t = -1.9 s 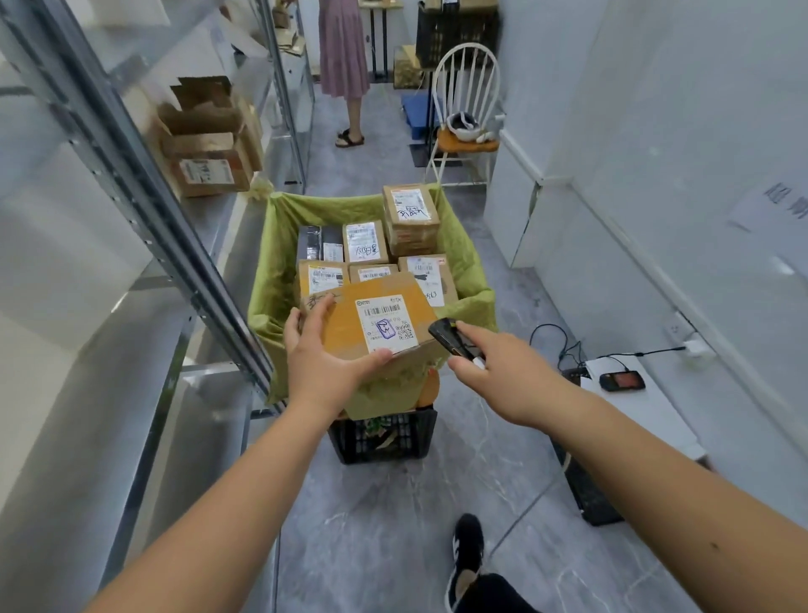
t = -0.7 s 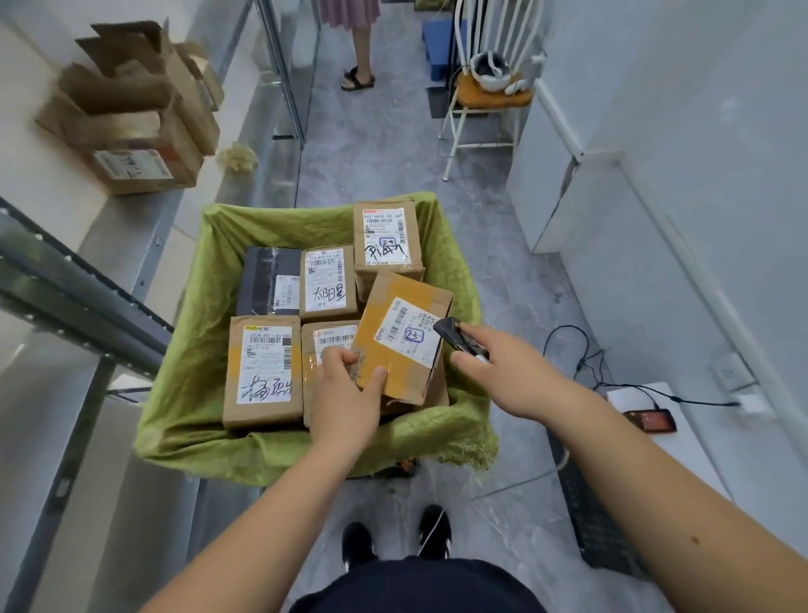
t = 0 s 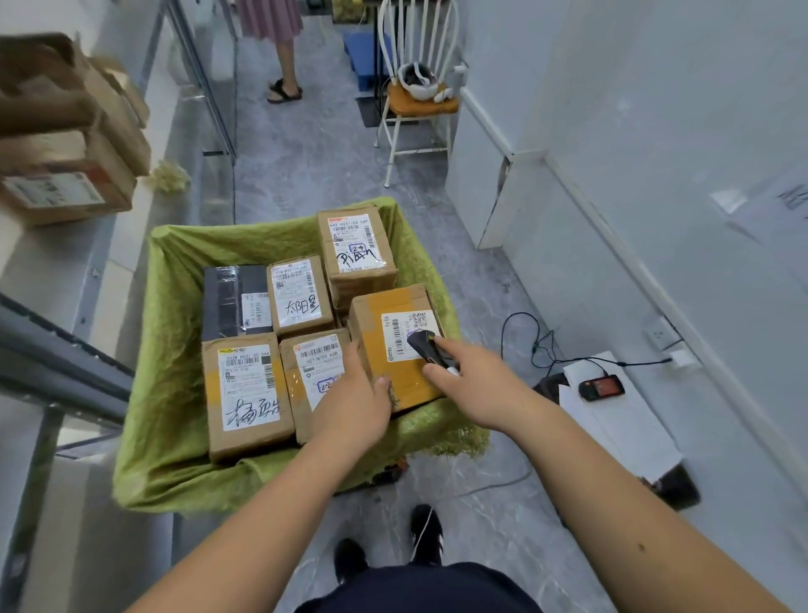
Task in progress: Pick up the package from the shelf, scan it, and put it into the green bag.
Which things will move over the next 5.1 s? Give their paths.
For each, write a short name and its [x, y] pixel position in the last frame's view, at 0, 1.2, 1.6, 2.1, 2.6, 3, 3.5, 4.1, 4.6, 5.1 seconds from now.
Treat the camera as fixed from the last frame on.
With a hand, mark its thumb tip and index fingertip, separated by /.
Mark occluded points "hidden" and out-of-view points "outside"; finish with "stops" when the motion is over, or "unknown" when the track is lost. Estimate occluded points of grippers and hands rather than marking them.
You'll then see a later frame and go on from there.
black handheld barcode scanner: [431, 348] [360, 461] outside hidden hidden hidden hidden hidden hidden hidden
left hand: [379, 373]/[357, 337] [353, 559]/[257, 553] outside unknown
right hand: [426, 363]/[431, 336] [372, 484]/[343, 425] outside unknown

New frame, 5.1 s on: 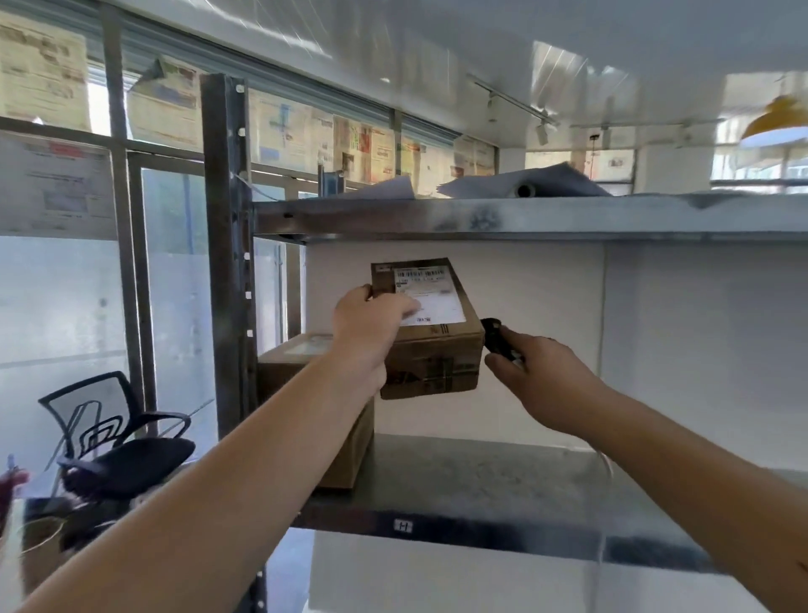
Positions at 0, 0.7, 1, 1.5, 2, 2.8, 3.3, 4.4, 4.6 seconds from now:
black handheld barcode scanner: [497, 340] [682, 507] [668, 515] [597, 542] outside outside hidden hidden hidden
dark brown taped box marked 2-4: [427, 326] [579, 445] [559, 437] [522, 430] [523, 432] outside hidden hidden hidden
left hand: [419, 306]/[409, 296] [623, 506]/[561, 411] [586, 504]/[549, 416] [526, 518]/[512, 422] [513, 517]/[500, 428] outside unknown
right hand: [490, 352]/[492, 339] [678, 519]/[667, 520] [671, 527]/[661, 540] [600, 562]/[595, 556] outside/[597, 595] outside unknown

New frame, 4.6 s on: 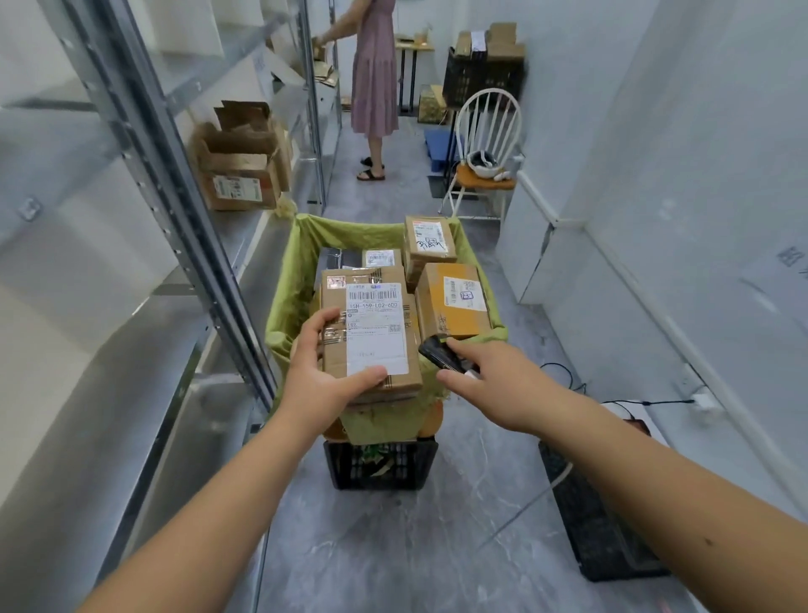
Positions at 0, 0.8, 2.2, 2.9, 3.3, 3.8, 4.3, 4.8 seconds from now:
black handheld barcode scanner: [443, 354] [422, 256] [411, 241] [394, 327] [318, 533] hidden hidden hidden
dark brown taped box marked 2-4: [370, 332] [355, 284] [385, 265] [366, 262] [366, 262] hidden hidden hidden
left hand: [383, 371]/[337, 307] [392, 259]/[362, 228] [391, 254]/[380, 232] [363, 376]/[325, 356] outside unknown
right hand: [438, 366]/[440, 341] [422, 258]/[423, 248] [406, 247]/[412, 249] [399, 335]/[388, 323] [337, 548]/[306, 526] unknown

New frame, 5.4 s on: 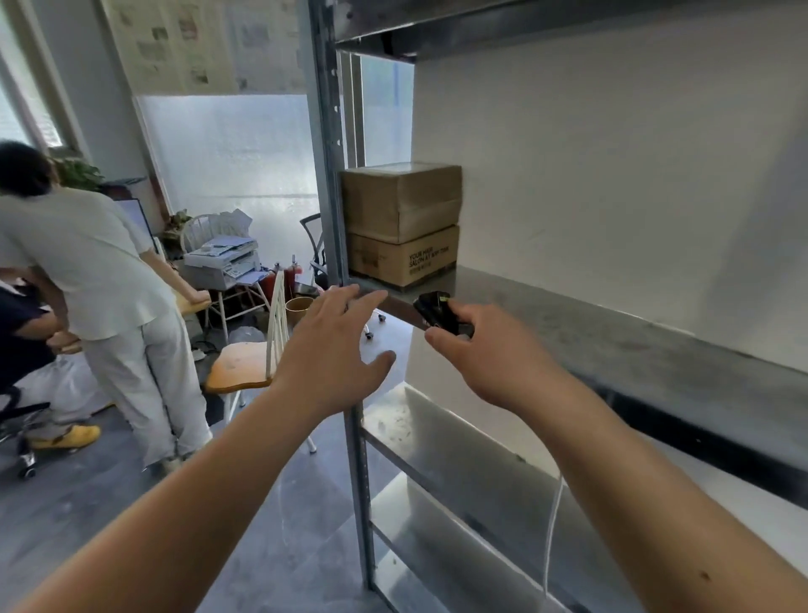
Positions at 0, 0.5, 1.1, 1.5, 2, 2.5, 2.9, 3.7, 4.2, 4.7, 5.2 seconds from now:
black handheld barcode scanner: [438, 312] [438, 218] [468, 210] [471, 218] [605, 299] [715, 368] [657, 339] [577, 365] [785, 519] hidden hidden
plain tan box with yellow-cornered label: [403, 201] [402, 192] [404, 202] [404, 196] [521, 236] [614, 279] [616, 259] [603, 261] [680, 333] hidden hidden
left hand: [395, 347]/[380, 285] [394, 217]/[401, 167] [413, 162]/[401, 148] [394, 170]/[380, 139] [505, 256]/[486, 182] [594, 335]/[587, 235] [578, 335]/[589, 233] [565, 339]/[576, 240] [613, 401]/[649, 271] unknown
right hand: [427, 324]/[432, 310] [426, 224]/[436, 222] [454, 216]/[472, 216] [455, 223]/[475, 218] [584, 302]/[598, 297] [694, 369]/[693, 376] [638, 344]/[642, 348] [561, 368]/[574, 379] [746, 508]/[776, 505] unknown

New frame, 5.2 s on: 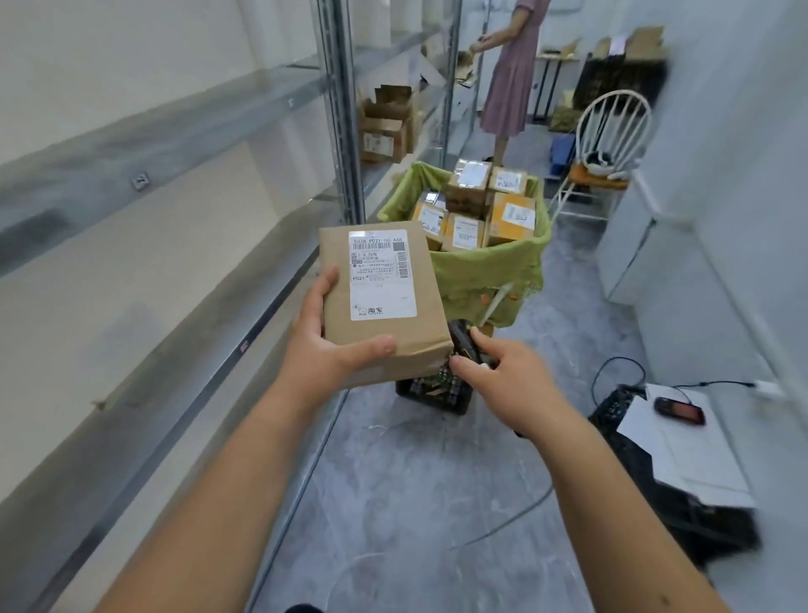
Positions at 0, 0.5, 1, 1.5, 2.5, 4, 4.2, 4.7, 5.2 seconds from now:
black handheld barcode scanner: [465, 343] [448, 271] [443, 230] [462, 194] [453, 173] [384, 217] [344, 241] [261, 435] outside
plain tan box with yellow-cornered label: [383, 301] [386, 223] [394, 189] [425, 160] [429, 155] [437, 169] [437, 169] hidden hidden
left hand: [398, 348]/[340, 265] [389, 251]/[363, 204] [393, 206]/[381, 174] [425, 175]/[407, 152] [430, 168]/[422, 147] [368, 232]/[336, 219] [335, 265]/[292, 250] [279, 484]/[177, 514] outside
right hand: [453, 354]/[470, 321] [437, 273]/[459, 262] [432, 229]/[455, 225] [454, 193]/[469, 194] [445, 170]/[462, 173] [386, 218]/[380, 210] [350, 244]/[334, 233] [285, 442]/[229, 428] outside

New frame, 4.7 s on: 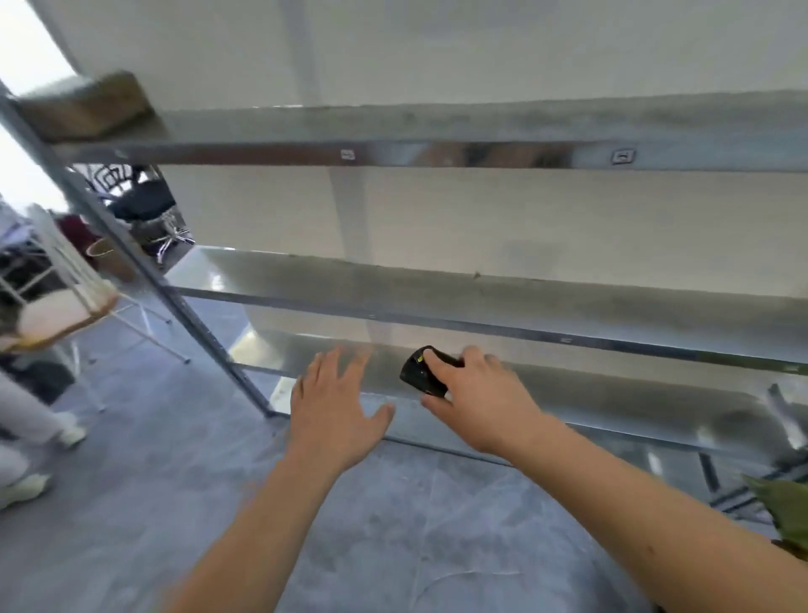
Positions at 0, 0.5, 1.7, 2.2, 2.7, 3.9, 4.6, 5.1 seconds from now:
black handheld barcode scanner: [425, 370] [239, 306] [78, 91] [92, 81] [139, 80] [171, 70] [105, 132] [97, 146]
flat brown box with printed text: [86, 107] [86, 107] [68, 96] [127, 117] [155, 118] [169, 92] [144, 71] [143, 75]
left hand: [393, 398]/[364, 338] [206, 357]/[178, 292] [48, 103]/[39, 67] [76, 73]/[79, 73] [98, 83]/[96, 62] [121, 105]/[100, 47] [119, 119]/[69, 39] [122, 123]/[67, 42]
right hand: [422, 391]/[427, 345] [230, 329]/[236, 275] [71, 103]/[74, 65] [80, 91]/[95, 59] [127, 91]/[144, 63] [154, 78]/[176, 53] [85, 135]/[123, 121] [76, 151]/[115, 141]

